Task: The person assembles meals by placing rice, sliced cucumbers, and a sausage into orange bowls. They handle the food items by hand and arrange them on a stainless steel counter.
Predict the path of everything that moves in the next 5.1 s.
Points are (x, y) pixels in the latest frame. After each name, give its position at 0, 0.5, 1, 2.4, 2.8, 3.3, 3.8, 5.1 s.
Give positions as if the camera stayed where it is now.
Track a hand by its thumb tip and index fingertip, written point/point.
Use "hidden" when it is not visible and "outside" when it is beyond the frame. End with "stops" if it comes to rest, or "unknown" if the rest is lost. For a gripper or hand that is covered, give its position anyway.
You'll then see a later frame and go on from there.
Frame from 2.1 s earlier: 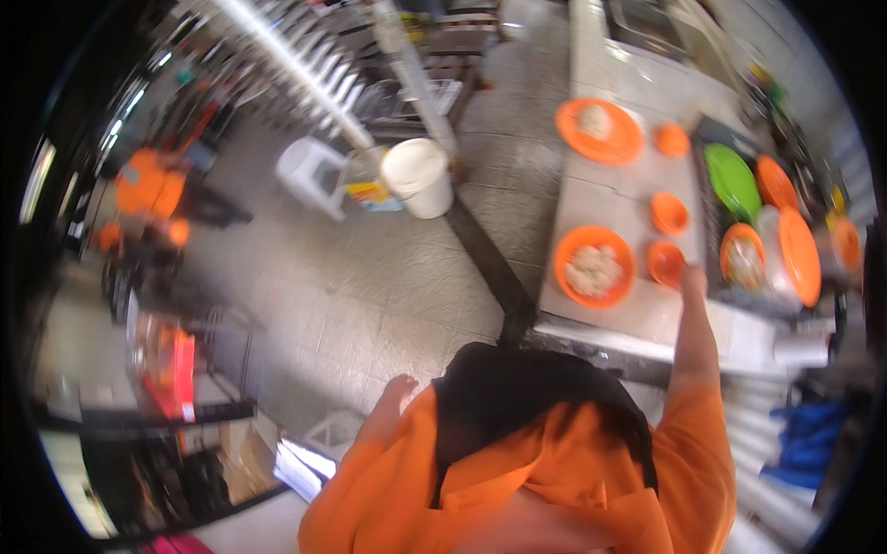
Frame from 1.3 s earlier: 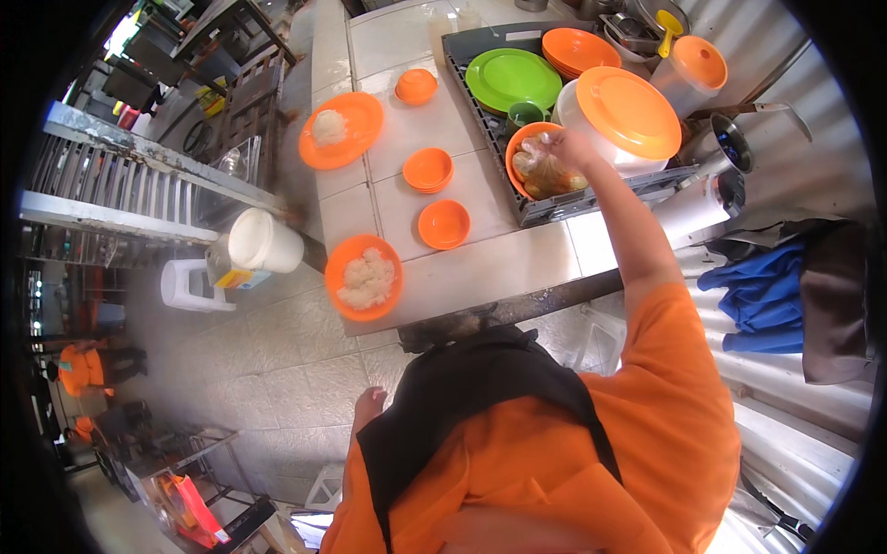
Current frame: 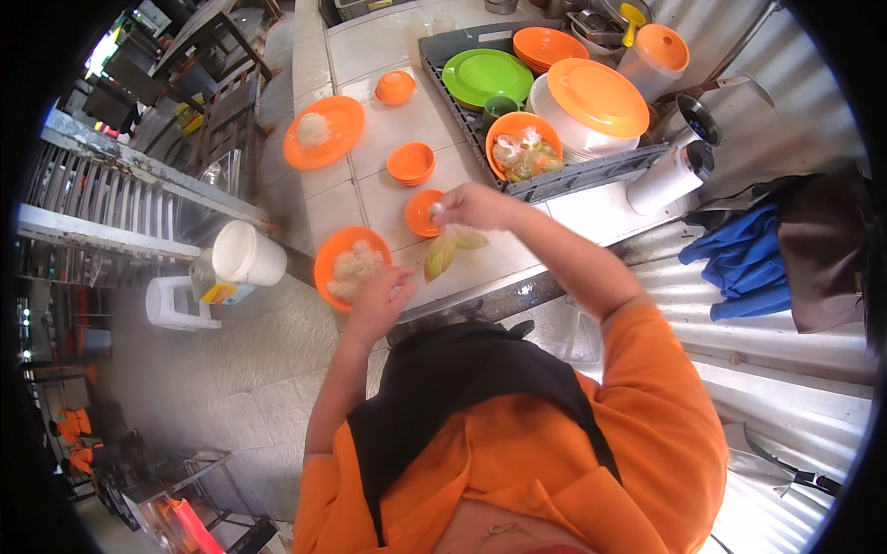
clear plastic bag of cucumber slices: hidden hidden hidden (509, 143) (516, 135) (526, 112) (510, 149) (430, 202)
clear plastic bag of mixed vegetables: (528, 157) (511, 152) (520, 132) (529, 149) (534, 161) (527, 154) stops
left hand: (411, 289)/(409, 270) (398, 339)/(394, 327) (377, 357)/(372, 347) (371, 365)/(366, 355) (369, 369)/(365, 359) (370, 359)/(366, 350) (374, 365)/(370, 355) (381, 286)/(379, 276)
right hand: (435, 218)/(439, 224) (510, 155)/(503, 144) (525, 109)/(526, 110) (515, 149)/(523, 140) (525, 122)/(524, 119) (525, 78)/(525, 86) (518, 152)/(509, 150) (414, 169)/(425, 170)

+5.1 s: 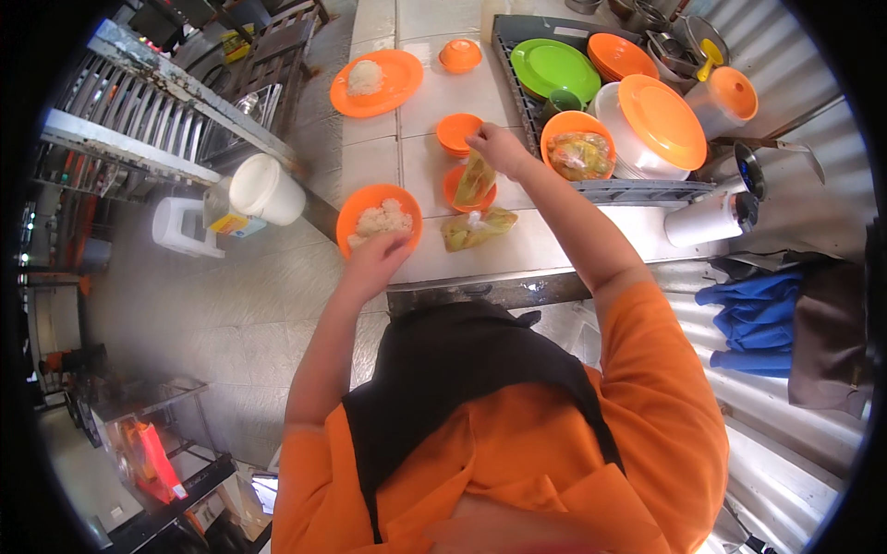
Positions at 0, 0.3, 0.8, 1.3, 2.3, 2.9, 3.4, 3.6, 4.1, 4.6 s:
clear plastic bag of cucumber slices: (474, 177) (472, 196) (473, 191) (481, 198) (473, 193) (470, 187) (462, 176) (459, 172) (458, 189) (472, 190)
left hand: (406, 249)/(406, 239) (461, 181)/(462, 175) (469, 167)/(466, 168) (476, 172)/(479, 173) (461, 177)/(461, 182) (447, 189)/(444, 191) (441, 160)/(442, 160) (439, 164)/(447, 159) (437, 168)/(443, 165) (466, 176)/(463, 175)
right hand: (467, 140)/(477, 144) (458, 156)/(467, 161) (472, 171)/(474, 173) (476, 166)/(472, 169) (469, 177)/(467, 184) (494, 159)/(490, 164) (467, 138)/(465, 146) (453, 131)/(452, 139) (462, 177)/(461, 174) (488, 183)/(483, 177)

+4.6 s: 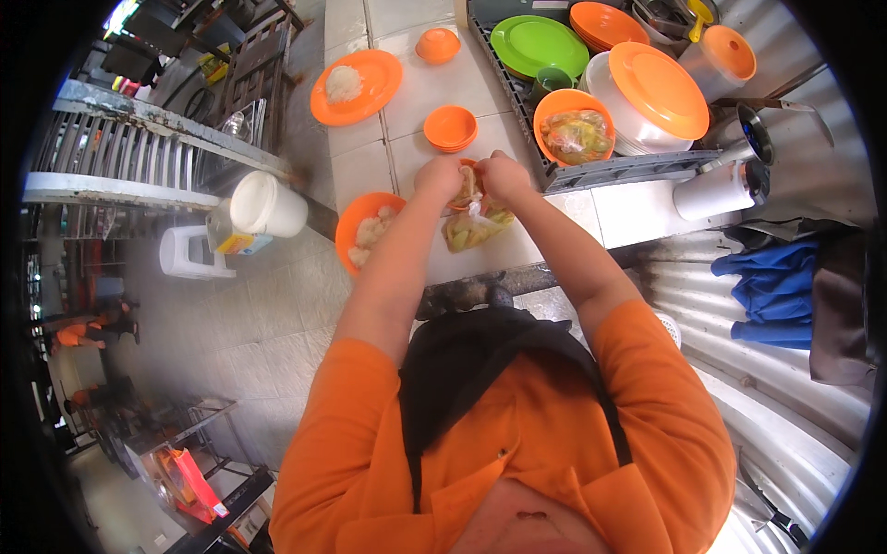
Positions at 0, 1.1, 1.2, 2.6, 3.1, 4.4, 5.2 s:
clear plastic bag of cucumber slices: (475, 227) (475, 227) (475, 227) (475, 227) (475, 227) (475, 227) (455, 190)
clear plastic bag of cucumber slices: (468, 184) (465, 181) (466, 181) (470, 178) (477, 172) (510, 170) hidden
small orange bowl: (450, 127) (450, 127) (450, 127) (451, 130) (454, 131) (404, 139) (400, 140)
left hand: (460, 172)/(457, 170) (452, 175)/(449, 168) (452, 174)/(449, 168) (428, 132)/(417, 127) (431, 131)/(422, 127) (394, 148)/(379, 137) (450, 173)/(450, 166)
right hand: (483, 175)/(478, 169) (464, 163)/(457, 159) (464, 164)/(457, 158) (491, 182)/(489, 167) (497, 164)/(487, 160) (513, 171)/(517, 158) (455, 164)/(457, 165)

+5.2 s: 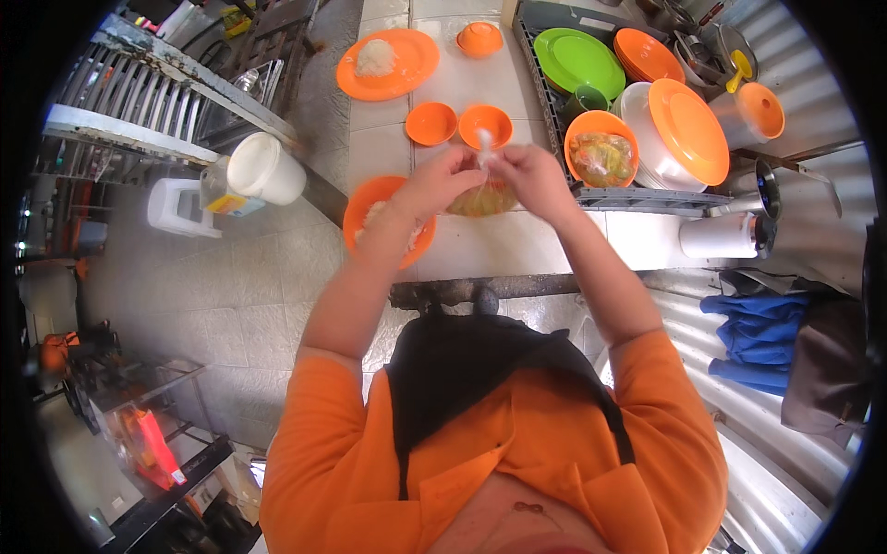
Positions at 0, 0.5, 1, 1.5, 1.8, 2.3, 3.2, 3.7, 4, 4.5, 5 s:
clear plastic bag of cucumber slices: (484, 190) (417, 107) (424, 110) (437, 120) (430, 129) (436, 116) (434, 116) (431, 104) (428, 105) (434, 126) (434, 124)
left hand: (482, 172)/(481, 163) (411, 97)/(406, 98) (412, 106)/(406, 103) (406, 100)/(405, 95) (431, 111)/(434, 110) (427, 102)/(424, 107) (411, 118)/(411, 118) (400, 103)/(406, 114) (406, 97)/(413, 98) (411, 117)/(414, 112) (416, 110)/(420, 106)
right hand: (490, 163)/(490, 164) (421, 91)/(423, 90) (418, 109)/(417, 113) (430, 102)/(433, 107) (429, 102)/(432, 109) (434, 98)/(436, 102) (442, 86)/(439, 91) (424, 83)/(424, 89) (423, 81)/(423, 85) (455, 121)/(455, 119) (458, 106)/(454, 104)

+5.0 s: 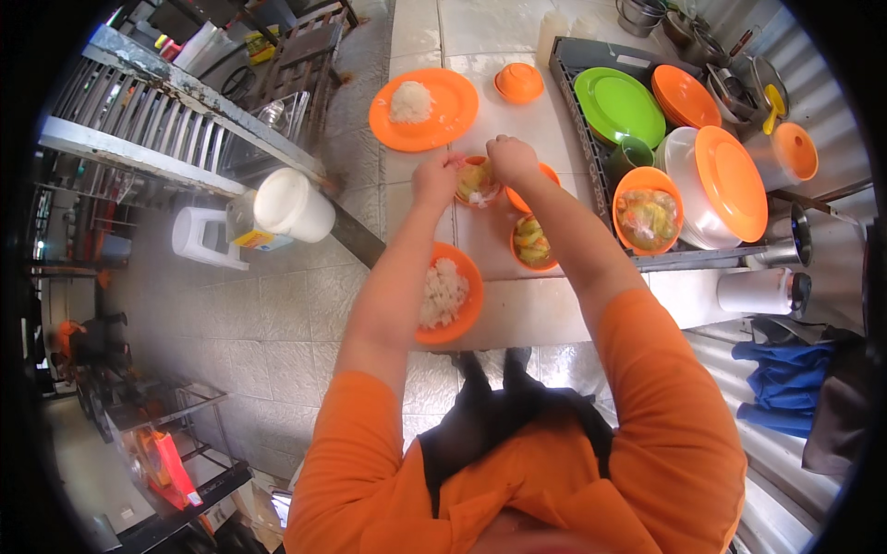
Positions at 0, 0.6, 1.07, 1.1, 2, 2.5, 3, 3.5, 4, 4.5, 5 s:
clear plastic bag of cucumber slices: (474, 179) (473, 176) (476, 180) (477, 182) (483, 177) (562, 207) (581, 246) stops
left hand: (456, 164)/(459, 159) (465, 160)/(469, 148) (389, 205)/(382, 192) (379, 222)/(372, 209) (382, 433)/(376, 428) (376, 412)/(372, 406) (368, 395)/(364, 388) (371, 408)/(370, 407) (370, 396)/(371, 396) (368, 389)/(372, 390) (364, 396)/(373, 398)
right hand: (499, 159)/(494, 156) (482, 157)/(475, 151) (497, 175)/(491, 165) (496, 178)/(491, 168) (493, 168)/(494, 168) (567, 200)/(562, 188) (606, 212)/(611, 199) (723, 209)/(719, 205) (732, 216)/(734, 210) (730, 209)/(728, 206) (729, 208)/(729, 203)

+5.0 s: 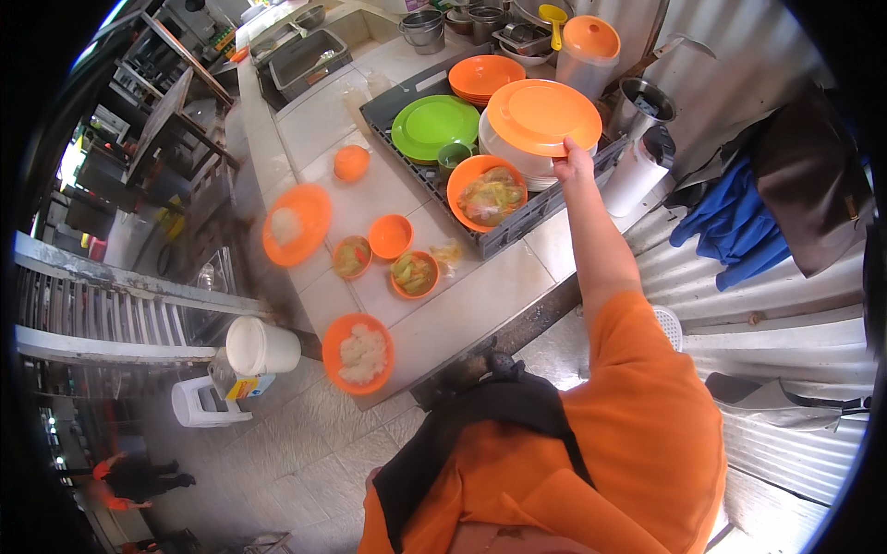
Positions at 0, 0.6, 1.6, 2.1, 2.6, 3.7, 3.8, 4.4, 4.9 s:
upside-down orange plate: (543, 116) (546, 52) (556, 115) (556, 111) (545, 113) stops
orange bowl of rice: (358, 353) (358, 353) (358, 353) (358, 353) (358, 353) (370, 339) (371, 339) (367, 341) (365, 348)
left hand: (381, 468)/(389, 466) (385, 466)/(391, 464) (337, 404)/(344, 402) (317, 430)/(314, 429) (341, 430)/(339, 434) (364, 366)/(354, 356) (366, 365)/(355, 356) (367, 363)/(361, 365) (375, 419)/(374, 414)
right hand: (567, 135)/(568, 130) (589, 79)/(586, 72) (579, 131)/(576, 129) (579, 136)/(571, 140) (567, 139)/(565, 141) (416, 337)/(400, 317) (417, 336)/(402, 316) (405, 335)/(390, 314) (452, 303)/(450, 282)

